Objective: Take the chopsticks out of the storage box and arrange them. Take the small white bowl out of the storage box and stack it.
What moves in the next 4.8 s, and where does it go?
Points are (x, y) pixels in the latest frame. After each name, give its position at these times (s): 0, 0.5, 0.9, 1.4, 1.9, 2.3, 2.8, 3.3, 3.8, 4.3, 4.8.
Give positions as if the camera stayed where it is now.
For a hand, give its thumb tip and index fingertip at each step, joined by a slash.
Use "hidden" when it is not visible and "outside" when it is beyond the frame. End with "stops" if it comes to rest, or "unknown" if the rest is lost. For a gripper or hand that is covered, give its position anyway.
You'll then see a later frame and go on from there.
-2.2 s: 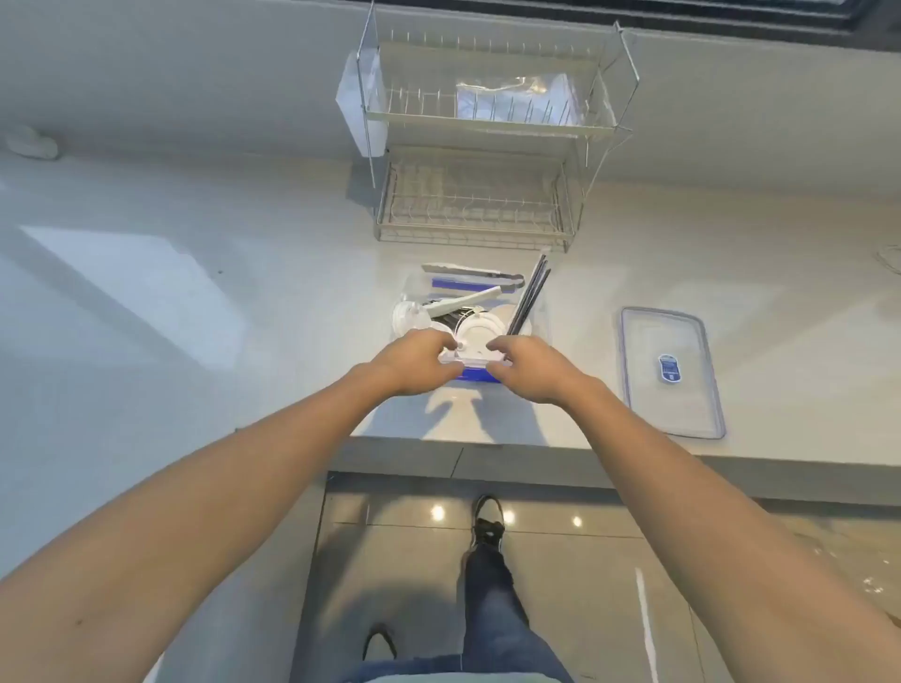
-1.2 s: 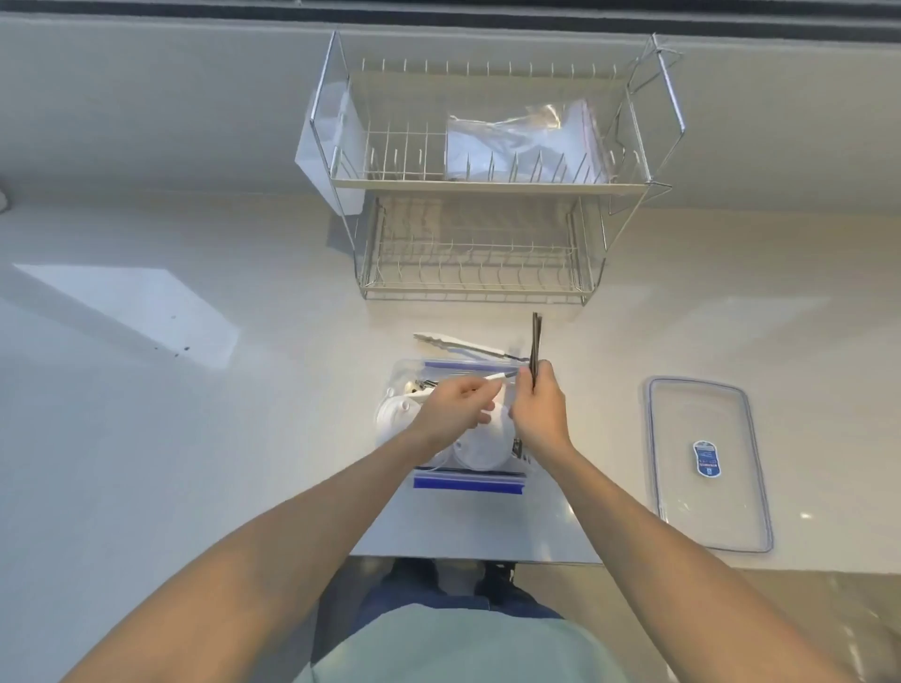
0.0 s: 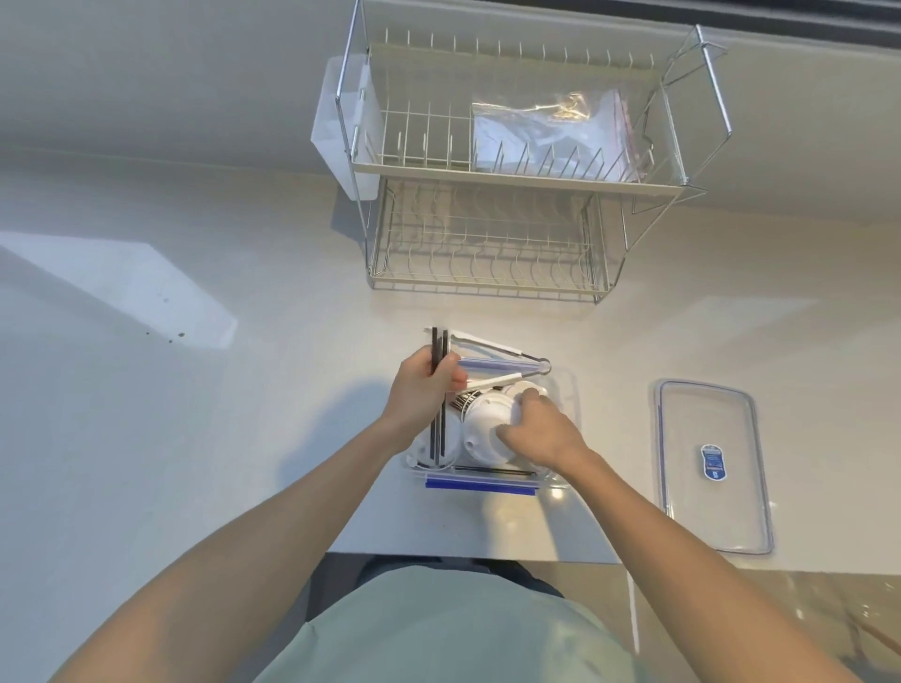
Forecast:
black chopsticks: (438, 391) (465, 392) (441, 382) (445, 385) (474, 382) (504, 445) stops
stack of white round lids: (490, 427) (507, 431) (507, 441) (521, 429) (540, 417) (529, 395) (518, 387) (526, 388) (600, 383) (590, 380) (557, 383)
left hand: (453, 355)/(457, 368) (480, 387)/(478, 400) (451, 368)/(456, 378) (460, 372)/(465, 379) (488, 393)/(480, 400) (497, 373)/(495, 402) (501, 381)/(509, 368) (509, 357)/(539, 374) (522, 370)/(533, 370) (530, 366)/(538, 361) (530, 372)/(551, 381)
right hand: (502, 432)/(520, 406) (507, 434)/(523, 422) (513, 434)/(512, 431) (529, 410)/(522, 397) (556, 402)/(544, 395) (552, 390)/(537, 379) (549, 391)/(538, 391) (553, 401)/(551, 403) (626, 395)/(612, 392) (614, 398)/(594, 396) (577, 402)/(566, 422)

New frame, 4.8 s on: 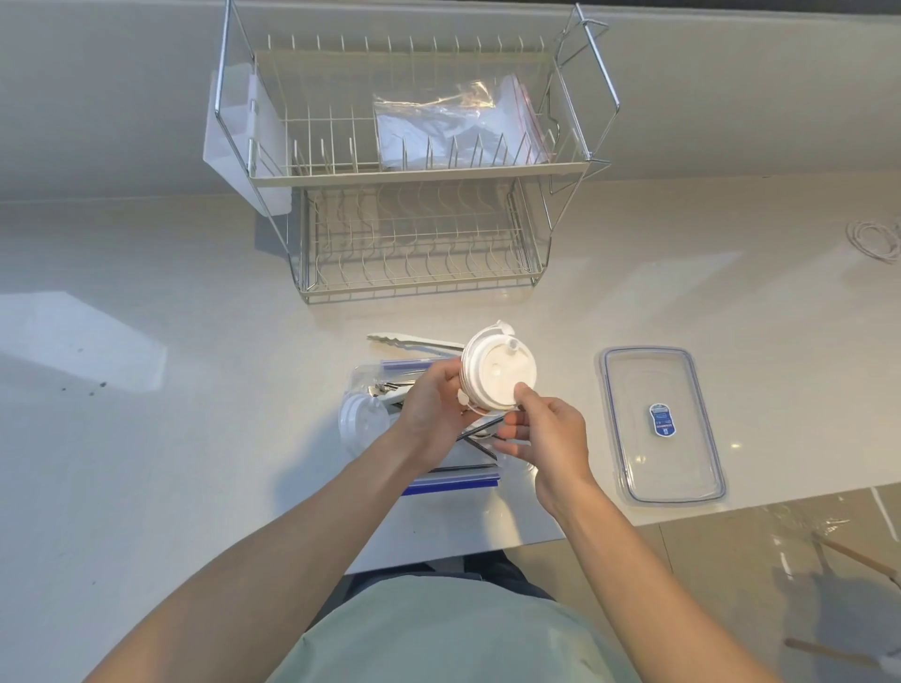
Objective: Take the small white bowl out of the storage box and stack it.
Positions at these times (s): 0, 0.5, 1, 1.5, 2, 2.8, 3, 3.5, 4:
stack of white round lids: (498, 370) (504, 379) (520, 389) (504, 395) (506, 390) (492, 391) (498, 395) (485, 397) (502, 400)
left hand: (470, 364)/(493, 369) (493, 373)/(501, 368) (511, 374)/(532, 374) (484, 348)/(529, 368) (480, 353)/(517, 362) (461, 340)/(516, 371) (461, 350)/(522, 378) (473, 367)/(508, 375) (487, 339)/(528, 384)
right hand: (519, 386)/(512, 407) (534, 381)/(522, 393) (490, 407)/(544, 353) (503, 385)/(517, 364) (497, 393)/(537, 351) (457, 420)/(519, 363) (469, 413)/(521, 367) (557, 376)/(540, 377) (492, 455)/(517, 359)

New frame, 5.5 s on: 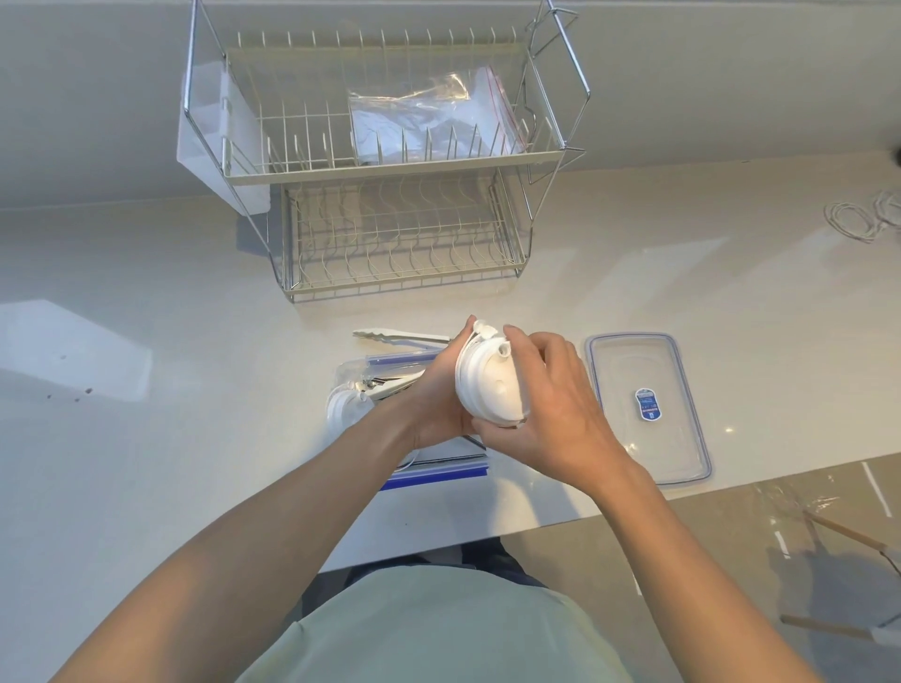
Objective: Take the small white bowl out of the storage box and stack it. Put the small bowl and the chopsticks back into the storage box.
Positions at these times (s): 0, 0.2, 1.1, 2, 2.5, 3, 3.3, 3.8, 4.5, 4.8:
stack of white round lids: (490, 377) (488, 377) (523, 387) (554, 401) (550, 405) (557, 406) stops
white round lid with red dot: hidden hidden hidden (467, 399) (467, 399) (467, 399) (467, 399) (464, 424) (455, 400) (334, 394)
left hand: (477, 319)/(531, 358) (478, 317)/(526, 362) (533, 353)/(550, 365) (562, 388)/(546, 376) (554, 402)/(541, 383) (570, 395)/(552, 358) (449, 363)/(450, 363) (434, 428)/(437, 443) (445, 401)/(443, 400) (324, 386)/(325, 382)
right hand: (478, 425)/(505, 333) (472, 421)/(504, 332) (533, 387)/(555, 337) (590, 406)/(587, 429) (586, 409)/(581, 414) (598, 401)/(601, 400) (503, 365)/(497, 370) (455, 413)/(472, 388) (472, 386)/(473, 404) (395, 400)/(390, 388)

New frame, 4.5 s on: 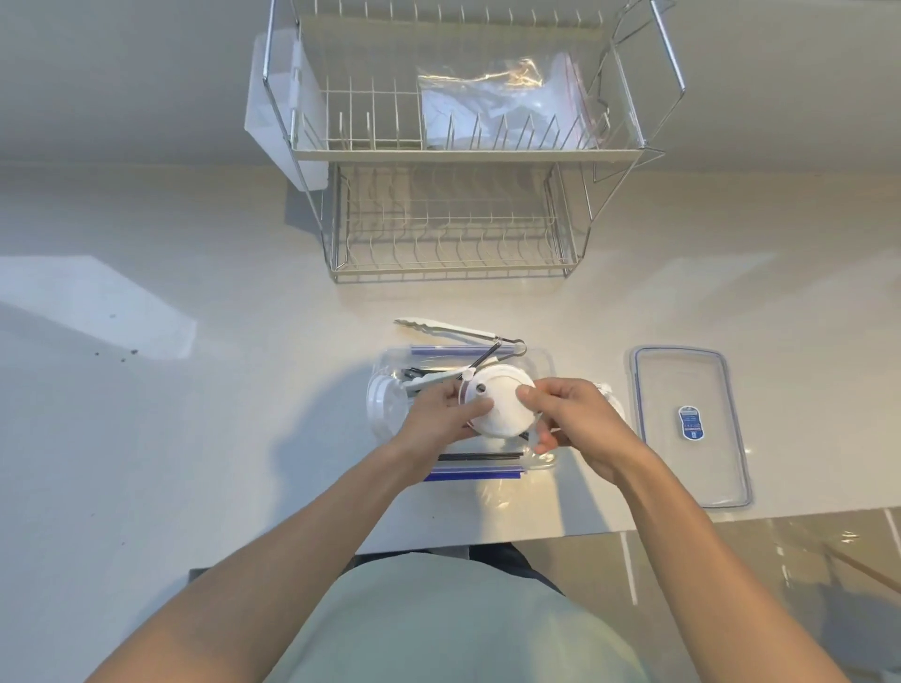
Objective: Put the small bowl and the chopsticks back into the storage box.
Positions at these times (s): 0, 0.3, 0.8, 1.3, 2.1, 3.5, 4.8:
white round lid with red dot: (498, 400) (380, 383) (329, 428) (342, 412) (441, 387) (358, 416) (495, 378)
white round lid: (389, 403) (395, 404) (405, 407) (398, 424) (455, 404) (358, 412) (497, 374)
white round lid: (421, 429) (421, 429) hidden hidden hidden (426, 427) (498, 370)
left hand: (489, 400)/(485, 399) (373, 373)/(372, 369) (322, 422)/(324, 404) (345, 398)/(349, 385) (453, 360)/(476, 374) (344, 383)/(357, 378) (462, 332)/(502, 348)
right hand: (520, 388)/(518, 406) (438, 394)/(433, 381) (394, 431)/(392, 387) (391, 419)/(406, 401) (451, 389)/(461, 374) (429, 421)/(443, 407) (515, 384)/(522, 418)

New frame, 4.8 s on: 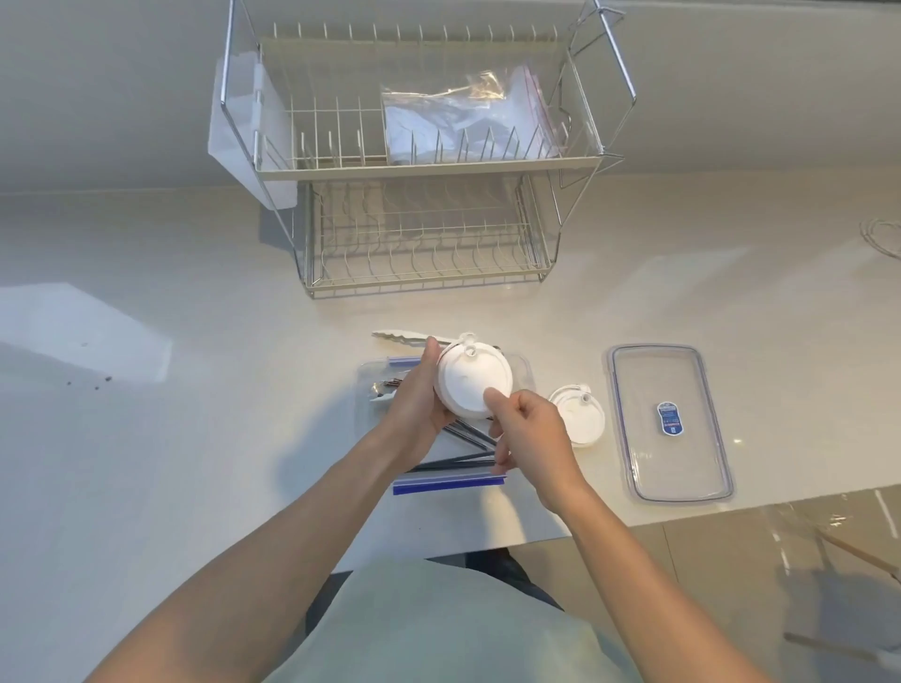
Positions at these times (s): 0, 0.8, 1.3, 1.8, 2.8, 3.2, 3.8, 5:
white round lid with red dot: (472, 386) (535, 405) (580, 419) (603, 433) (587, 412) (583, 415) hidden hidden
white round lid: (473, 382) (535, 403) (580, 417) (605, 434) (588, 410) (584, 412) hidden hidden
white round lid: (474, 377) (537, 401) (582, 416) (608, 434) (589, 409) (585, 411) hidden hidden
white kitchen tongs: (412, 355) (412, 355) (412, 355) (412, 355) (412, 355) (412, 355) (412, 355) (364, 336)
left hand: (436, 342)/(478, 356) (521, 364)/(539, 375) (565, 381)/(580, 398) (590, 420)/(586, 419) (578, 404)/(560, 394) (569, 411)/(556, 407) (553, 366)/(548, 357) (394, 357)/(363, 317)
right hand: (491, 391)/(500, 424) (559, 404)/(557, 411) (605, 417)/(606, 427) (637, 427)/(625, 446) (624, 416)/(618, 440) (615, 418)/(608, 437) (585, 367)/(589, 358) (436, 336)/(438, 298)

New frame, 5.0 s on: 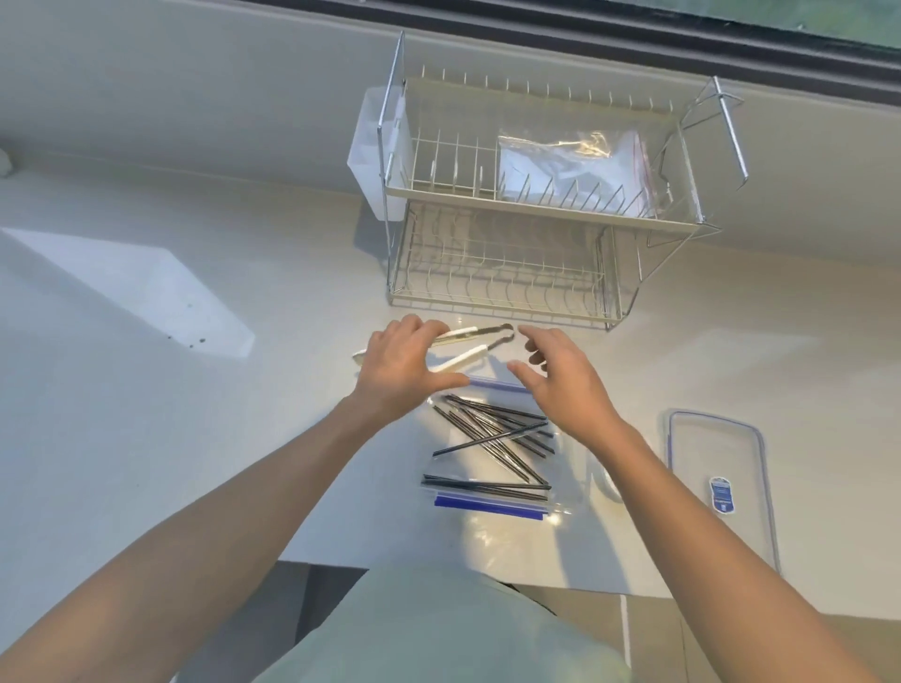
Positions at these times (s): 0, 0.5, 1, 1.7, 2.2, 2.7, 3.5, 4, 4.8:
black chopsticks: (493, 437) (493, 437) (493, 437) (497, 444) (496, 455) (508, 437) (512, 446) (505, 477) (499, 482)
white kitchen tongs: (443, 348) (326, 413) stops
left hand: (469, 373)/(445, 330) (351, 428)/(328, 401) (360, 415)/(335, 372) (477, 495)/(500, 408) (476, 452)/(482, 440) (483, 452)/(481, 445) (507, 465)/(504, 455) (490, 491)/(501, 448) (472, 469)/(478, 453)
right hand: (513, 361)/(519, 327) (384, 395)/(370, 377) (378, 373)/(375, 362) (501, 499)/(515, 414) (521, 461)/(516, 449) (518, 428)/(529, 427) (524, 422)/(524, 442) (535, 482)/(534, 474) (545, 472)/(533, 471)

